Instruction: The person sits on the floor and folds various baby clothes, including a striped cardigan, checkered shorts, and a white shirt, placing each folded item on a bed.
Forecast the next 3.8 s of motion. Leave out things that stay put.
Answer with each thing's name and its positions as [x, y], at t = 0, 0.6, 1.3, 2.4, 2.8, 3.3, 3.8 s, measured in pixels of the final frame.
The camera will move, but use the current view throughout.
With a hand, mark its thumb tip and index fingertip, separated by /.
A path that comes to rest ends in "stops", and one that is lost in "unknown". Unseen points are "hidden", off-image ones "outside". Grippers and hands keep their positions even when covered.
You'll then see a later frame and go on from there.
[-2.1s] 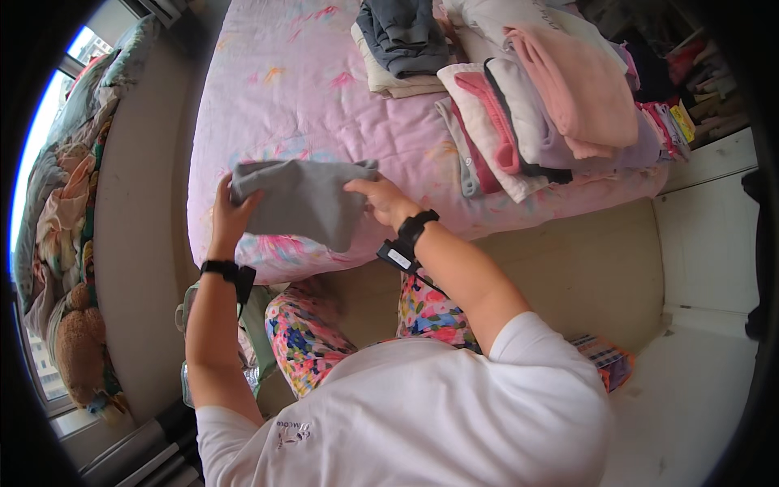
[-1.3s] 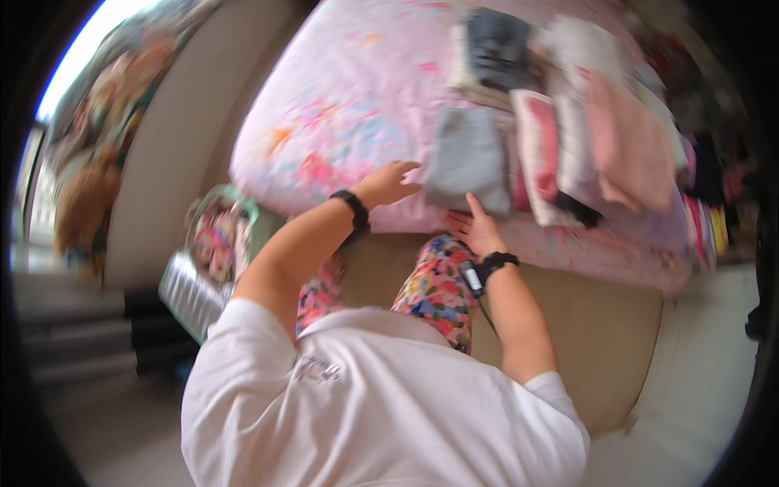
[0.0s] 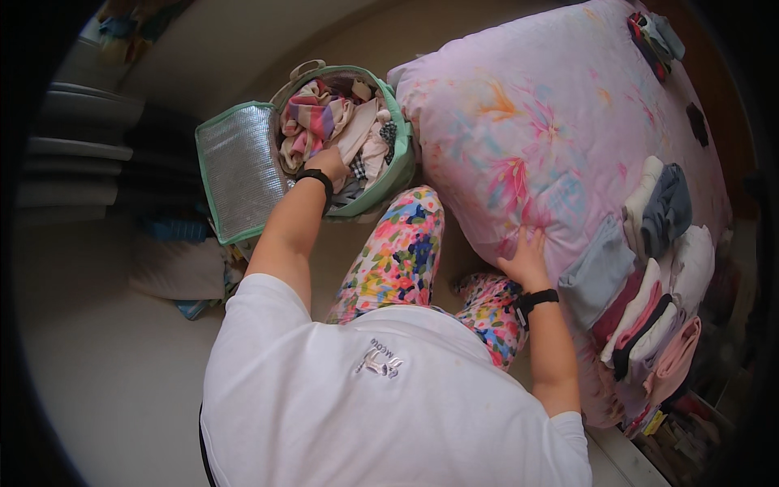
pale pink baby pants: [355, 131] [414, 136] [554, 311] [565, 295] [601, 386] [583, 336] [591, 337]
left hand: [346, 167]/[334, 156] [401, 115]/[414, 111] [561, 314]/[564, 289] [451, 179]/[448, 162] [567, 298]/[577, 270] [564, 276]/[564, 258] [539, 301]/[537, 289]
right hand: [502, 260]/[527, 224] [494, 243]/[523, 200] [572, 302]/[561, 278] [649, 341]/[649, 318] [644, 386]/[649, 368] [632, 370]/[641, 349] [663, 340]/[658, 326]

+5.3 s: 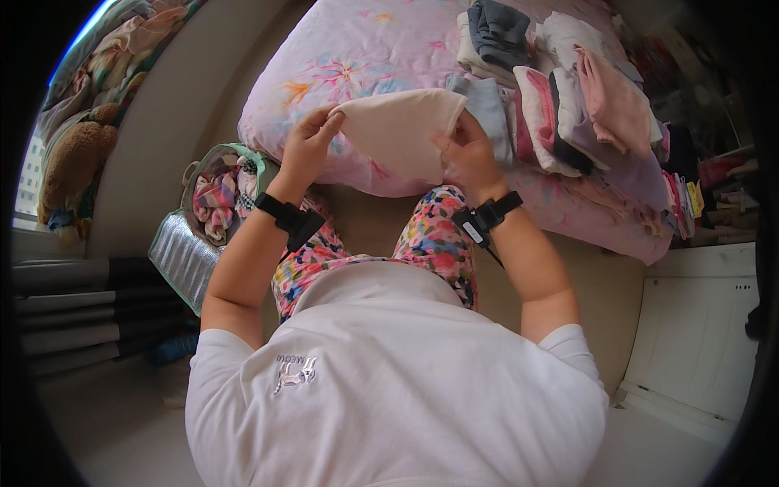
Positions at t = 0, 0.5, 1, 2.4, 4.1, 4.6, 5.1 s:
pale pink baby pants: [396, 131] [451, 118] [468, 105] [482, 109] stops
pink and purple striped cardigan: [215, 202] [215, 202] [215, 202] [215, 202] [241, 96] [461, 148] [356, 188]
left hand: [339, 116]/[346, 111] [416, 109]/[422, 103] [455, 126]/[447, 122] [256, 204]/[251, 204] [134, 17]/outside [386, 96]/[396, 98] [375, 144]/[384, 140]
right hand: [432, 135]/[434, 105] [468, 121]/[490, 86] [478, 119]/[504, 94] [412, 178]/[407, 141] [315, 148]/[334, 87] [451, 109]/[444, 81] [377, 210]/[354, 196]

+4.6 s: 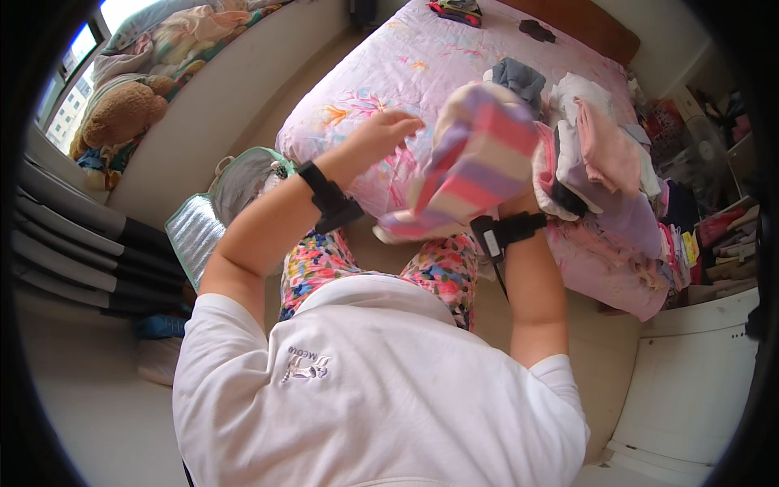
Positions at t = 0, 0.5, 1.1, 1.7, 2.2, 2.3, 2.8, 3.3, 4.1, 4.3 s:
pink and purple striped cardigan: [472, 164] [380, 194] [376, 176] [367, 176] [376, 162] [377, 159] [377, 129] [387, 117] [390, 127] [392, 128]
left hand: [418, 122]/[425, 127] [401, 164]/[408, 164] [390, 112]/[395, 115] [352, 128]/[354, 110] [314, 103]/[311, 97] [317, 97]/[320, 95] [314, 68]/[315, 71] [363, 76]/[352, 67] [370, 145]/[366, 133] [371, 121]/[373, 107]
right hand: [467, 136]/[465, 114] [393, 220]/[376, 203] [398, 184]/[403, 169] [423, 166]/[435, 150] [459, 135]/[457, 135] [454, 130]/[442, 129] [455, 98]/[444, 88] [424, 118]/[435, 92] [427, 171]/[442, 151] [418, 182]/[429, 158]

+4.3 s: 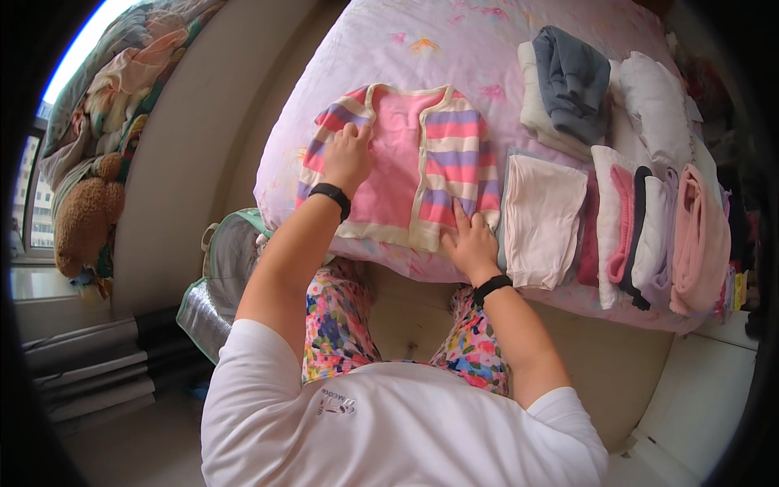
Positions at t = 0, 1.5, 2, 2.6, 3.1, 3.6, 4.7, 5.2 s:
left hand: [369, 153]/[367, 131] [333, 206]/[319, 200] [398, 171]/[393, 169] [409, 129]/[400, 128] [390, 203]/[381, 198] [390, 236]/[385, 231] [393, 236]/[388, 232] [396, 235]/[391, 234]
right hand: [445, 235]/[457, 200] [438, 226]/[449, 191] [436, 234]/[448, 198] [446, 237]/[453, 215] [407, 242]/[419, 230] [413, 236]/[419, 229] [404, 238]/[407, 232] [403, 235]/[403, 231]

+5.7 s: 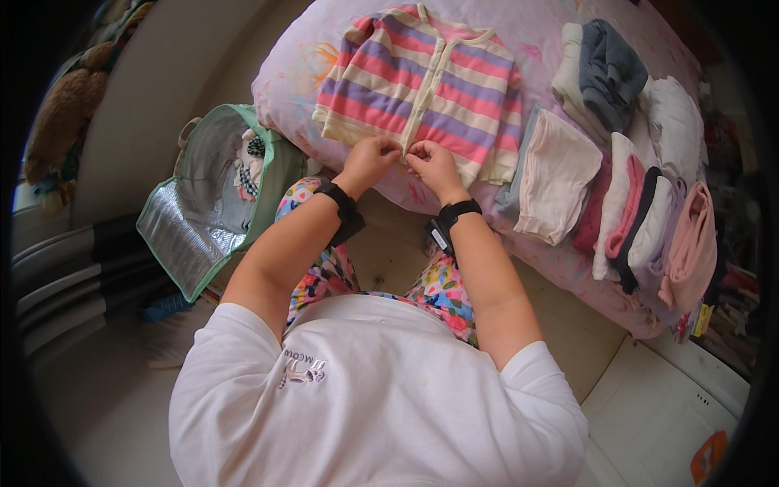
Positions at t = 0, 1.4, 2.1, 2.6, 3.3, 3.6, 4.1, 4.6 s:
left hand: [399, 154]/[395, 150] [399, 155]/[395, 156] [403, 152]/[403, 150] [405, 154]/[404, 155] [402, 153]/[399, 159] [399, 161]/[393, 158] [337, 116]/[329, 105] [421, 114]/[412, 112]
right hand: [406, 155]/[407, 153] [405, 159]/[409, 157] [406, 151]/[410, 153] [410, 151]/[415, 153] [408, 153]/[409, 155] [410, 154]/[414, 158] [412, 115]/[428, 116] [424, 113]/[425, 117]

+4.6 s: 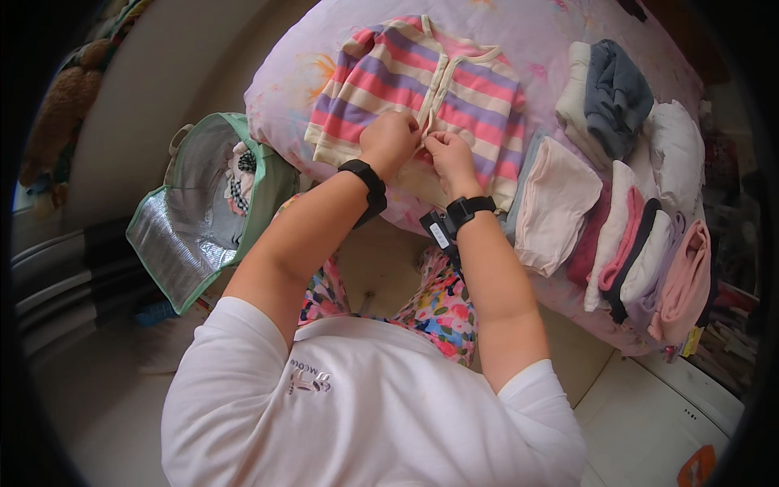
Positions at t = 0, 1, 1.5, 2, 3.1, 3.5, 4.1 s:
left hand: [419, 134]/[410, 131] [416, 132]/[416, 138] [415, 132]/[415, 136] [413, 135]/[412, 134] [431, 97]/[425, 96] [431, 96]/[428, 101] [433, 96]/[431, 99]
right hand: [422, 133]/[423, 137] [423, 137]/[421, 134] [416, 138]/[416, 136] [415, 139]/[416, 139] [436, 95]/[448, 102] [434, 101]/[447, 106] [435, 104]/[446, 107]

